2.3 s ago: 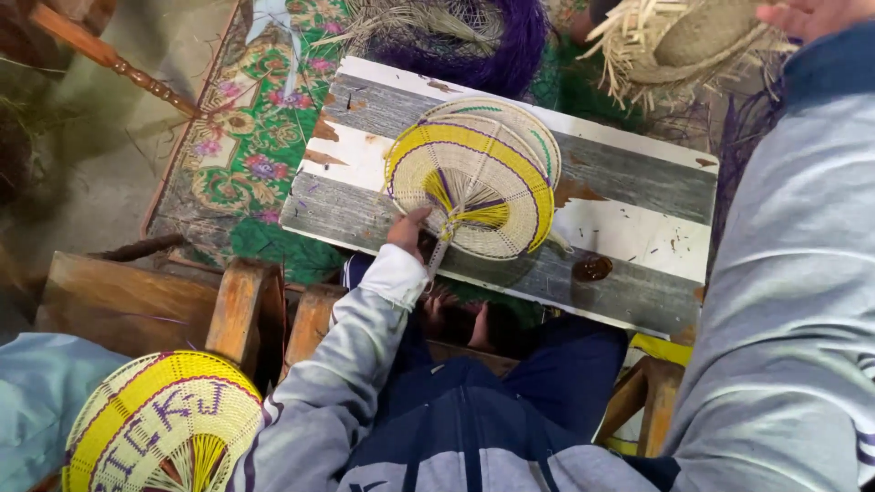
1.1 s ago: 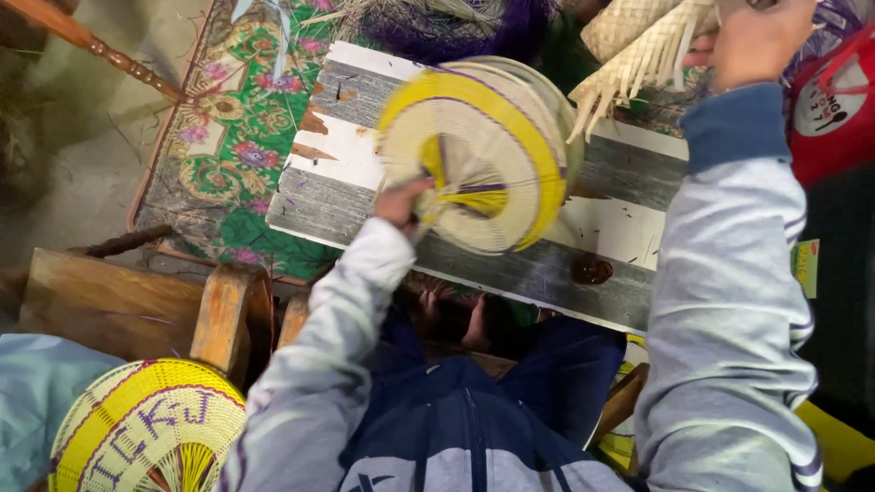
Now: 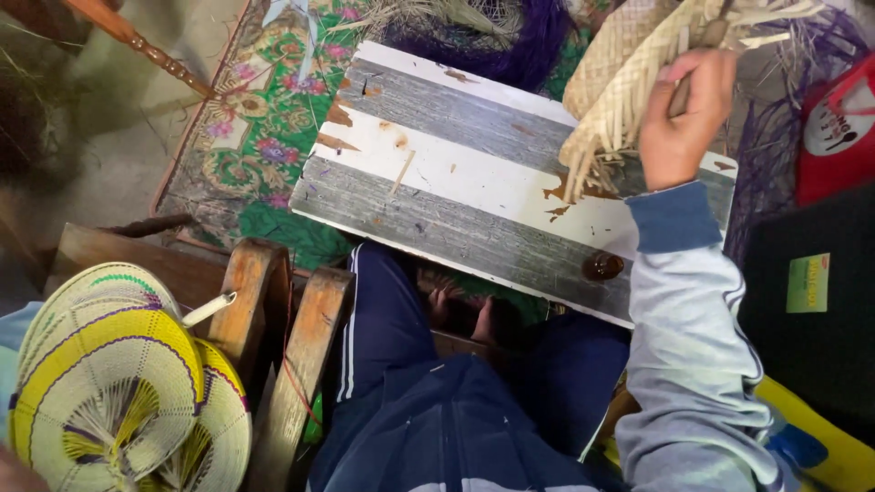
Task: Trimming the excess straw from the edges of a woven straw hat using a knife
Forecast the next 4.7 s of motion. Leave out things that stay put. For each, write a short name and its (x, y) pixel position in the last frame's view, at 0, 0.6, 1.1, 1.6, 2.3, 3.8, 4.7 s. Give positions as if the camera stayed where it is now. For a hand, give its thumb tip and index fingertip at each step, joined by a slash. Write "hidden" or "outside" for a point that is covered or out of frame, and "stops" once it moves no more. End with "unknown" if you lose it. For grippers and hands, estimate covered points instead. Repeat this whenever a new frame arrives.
woven straw hat: (640, 79) (571, 117) (538, 160) (547, 174) (535, 185) (539, 200) (540, 198)
wooden-handled knife: (711, 33) (526, 149) (531, 233) (540, 334) (525, 265) (537, 296) (543, 287)
left hand: (1, 434)/(33, 443) (462, 124)/(465, 97) (479, 180)/(486, 165) (530, 228)/(517, 189) (495, 223)/(508, 204) (501, 225)/(496, 244) (495, 212)/(509, 225)
right hand: (678, 81)/(670, 82) (517, 193)/(507, 194) (509, 271)/(503, 261) (524, 348)/(510, 333) (526, 311)/(502, 282) (534, 347)/(516, 316) (550, 334)/(525, 312)

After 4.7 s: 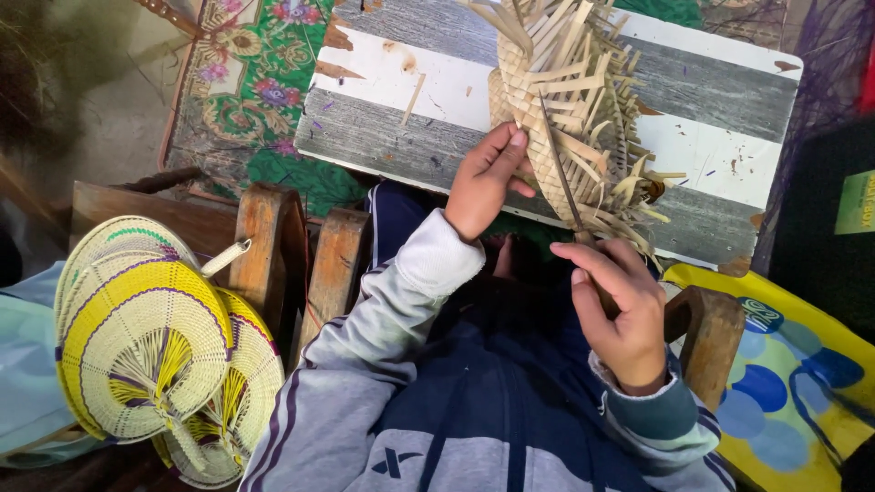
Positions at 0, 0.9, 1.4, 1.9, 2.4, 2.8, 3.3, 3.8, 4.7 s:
woven straw hat: (569, 116) (570, 117) (570, 116) (568, 114) (562, 113) (560, 103) (562, 99) (556, 104) (558, 116)
wooden-handled knife: (576, 216) (556, 212) (542, 207) (544, 212) (515, 209) (518, 211) (509, 214) (505, 218) (521, 209)
left hand: (517, 137)/(533, 151) (541, 158)/(535, 157) (511, 146)/(522, 143) (503, 156)/(513, 151) (494, 149)/(504, 139) (499, 151)/(511, 141) (497, 164)/(505, 154) (496, 165)/(503, 161) (502, 156)/(515, 149)
right hand: (583, 268)/(555, 245) (556, 270)/(528, 245) (534, 267)/(517, 240) (548, 238)/(584, 199) (528, 188)/(560, 172) (531, 174)/(553, 169) (515, 163)/(524, 170) (526, 115)/(517, 122) (513, 259)/(558, 206)

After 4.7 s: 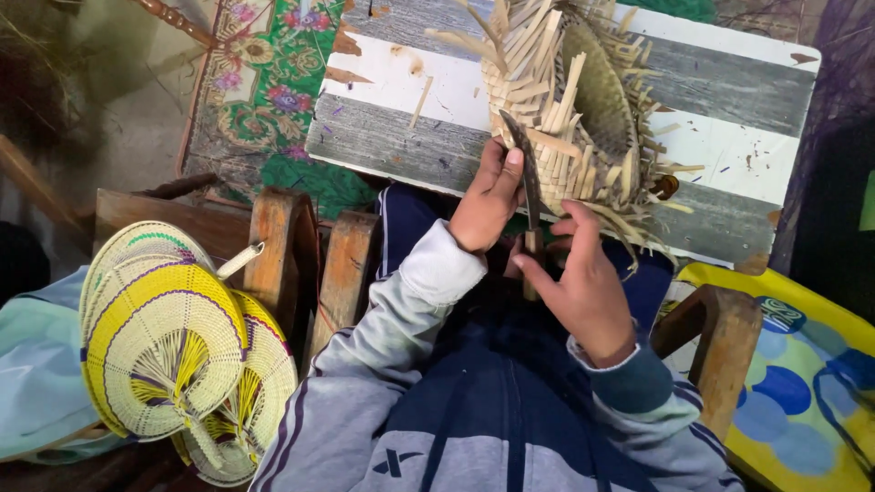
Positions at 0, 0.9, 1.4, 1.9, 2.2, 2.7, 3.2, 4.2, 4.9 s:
woven straw hat: (569, 113) (576, 114) (574, 113) (575, 110) (561, 96) (563, 106) stops
wooden-handled knife: (532, 208) (557, 218) (556, 205) (562, 201) (565, 181) (553, 190) (570, 190) (557, 194) (551, 199)
left hand: (512, 155)/(526, 148) (527, 156)/(522, 153) (524, 156)/(532, 157) (524, 156)/(528, 161) (525, 124)/(528, 130) (512, 140)/(520, 139) (523, 138)/(529, 141) (522, 143)/(527, 147) (520, 149)/(529, 142)
right hand: (524, 258)/(570, 204) (575, 279)/(568, 227) (571, 250)/(562, 205) (580, 251)/(573, 206) (583, 235)/(575, 187) (575, 231)/(567, 189) (592, 236)/(580, 191) (568, 246)/(564, 199) (558, 250)/(556, 204)

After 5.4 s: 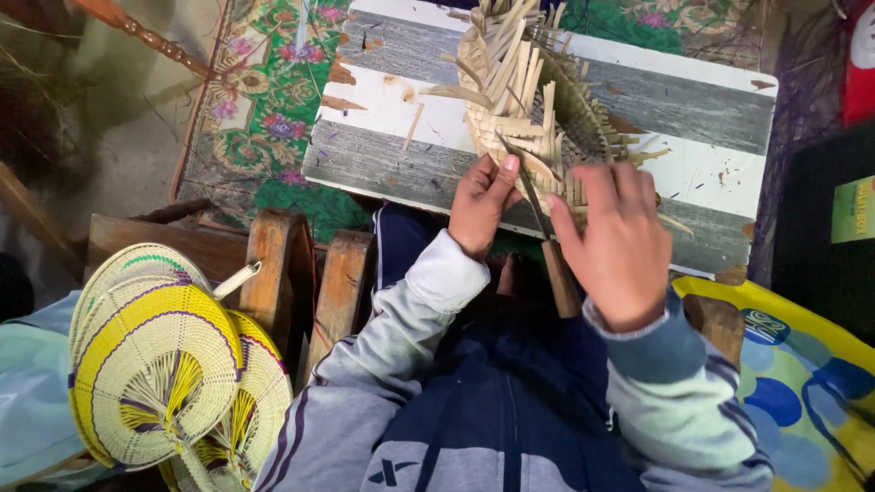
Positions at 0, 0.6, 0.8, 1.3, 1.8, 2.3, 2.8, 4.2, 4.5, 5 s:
small straw strip: hidden (535, 153) (541, 164) (528, 159) (515, 154) hidden hidden (499, 121) (663, 33) hidden
left hand: (507, 169)/(515, 162) (509, 166)/(517, 165) (506, 162)/(515, 161) (502, 158)/(511, 150) (506, 157)/(515, 149) (494, 169)/(500, 159) (497, 160)/(504, 150) (498, 167)/(503, 157) (504, 157)/(485, 182) (501, 163)/(510, 156)
right hand: (553, 201)/(577, 178) (567, 161)/(567, 160) (574, 170)/(564, 165) (542, 163)/(532, 161) (524, 144)/(524, 143) (516, 136)/(520, 127) (515, 134)/(522, 124) (523, 130)/(506, 117) (635, 45)/(633, 37) (543, 244)/(569, 209)

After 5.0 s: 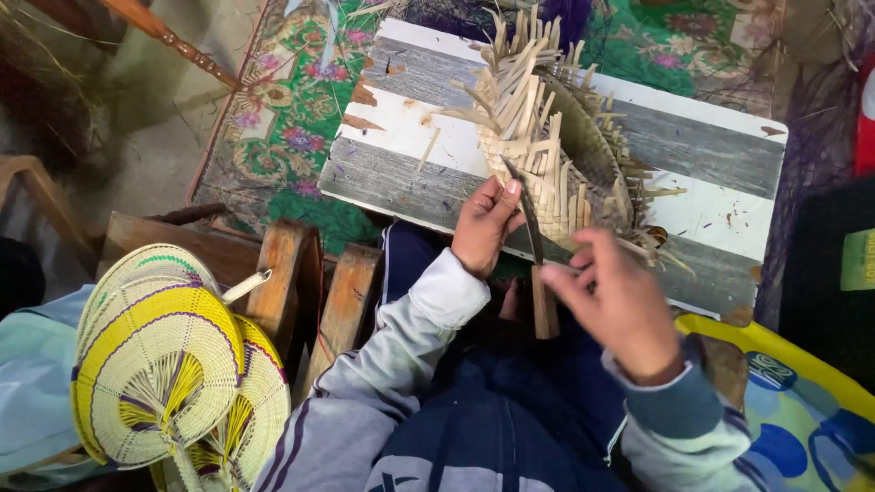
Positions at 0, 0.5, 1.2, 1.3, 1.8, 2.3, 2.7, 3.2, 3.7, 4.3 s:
wooden-handled knife: (535, 246) (536, 245) (544, 236) (546, 234) (565, 227) (556, 227) (545, 226) (541, 228) (530, 228) (529, 229)
right hand: (547, 271)/(574, 239) (530, 291)/(547, 255) (553, 288)/(552, 247) (554, 282)/(553, 243) (579, 264)/(573, 229) (567, 272)/(561, 228) (556, 274)/(548, 233) (549, 277)/(541, 236) (536, 281)/(529, 237) (533, 282)/(528, 237)

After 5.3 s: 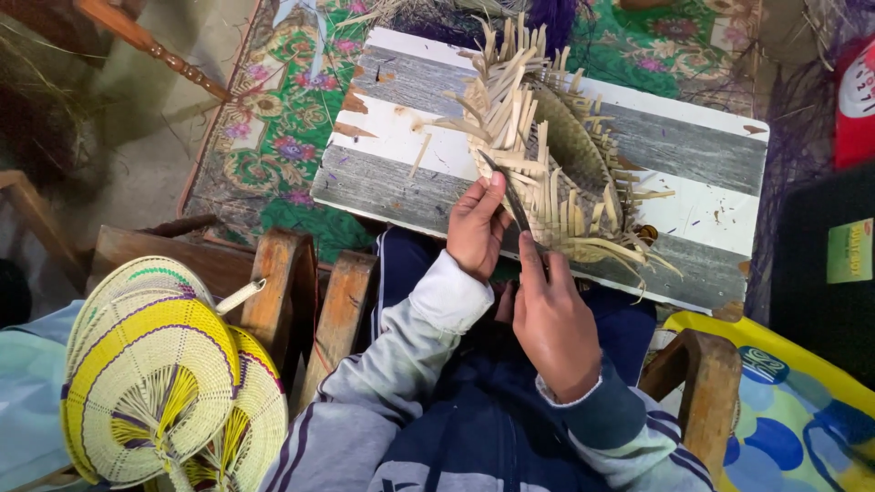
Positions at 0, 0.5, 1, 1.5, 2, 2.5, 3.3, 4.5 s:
wooden-handled knife: (522, 225) (520, 231) (524, 240) (523, 238) (512, 227) (474, 232) (476, 229) (499, 211)
left hand: (497, 183)/(504, 187) (493, 186)/(501, 188) (498, 182)/(506, 181) (498, 178)/(507, 177) (493, 173)/(501, 169) (459, 182)/(465, 180) (459, 177)/(465, 174) (485, 185)/(485, 178)
right hand: (525, 281)/(523, 237) (503, 287)/(520, 244) (532, 221)/(511, 208) (533, 198)/(531, 193) (507, 177)/(514, 176) (457, 170)/(467, 172) (583, 90)/(611, 33) (499, 248)/(495, 210)

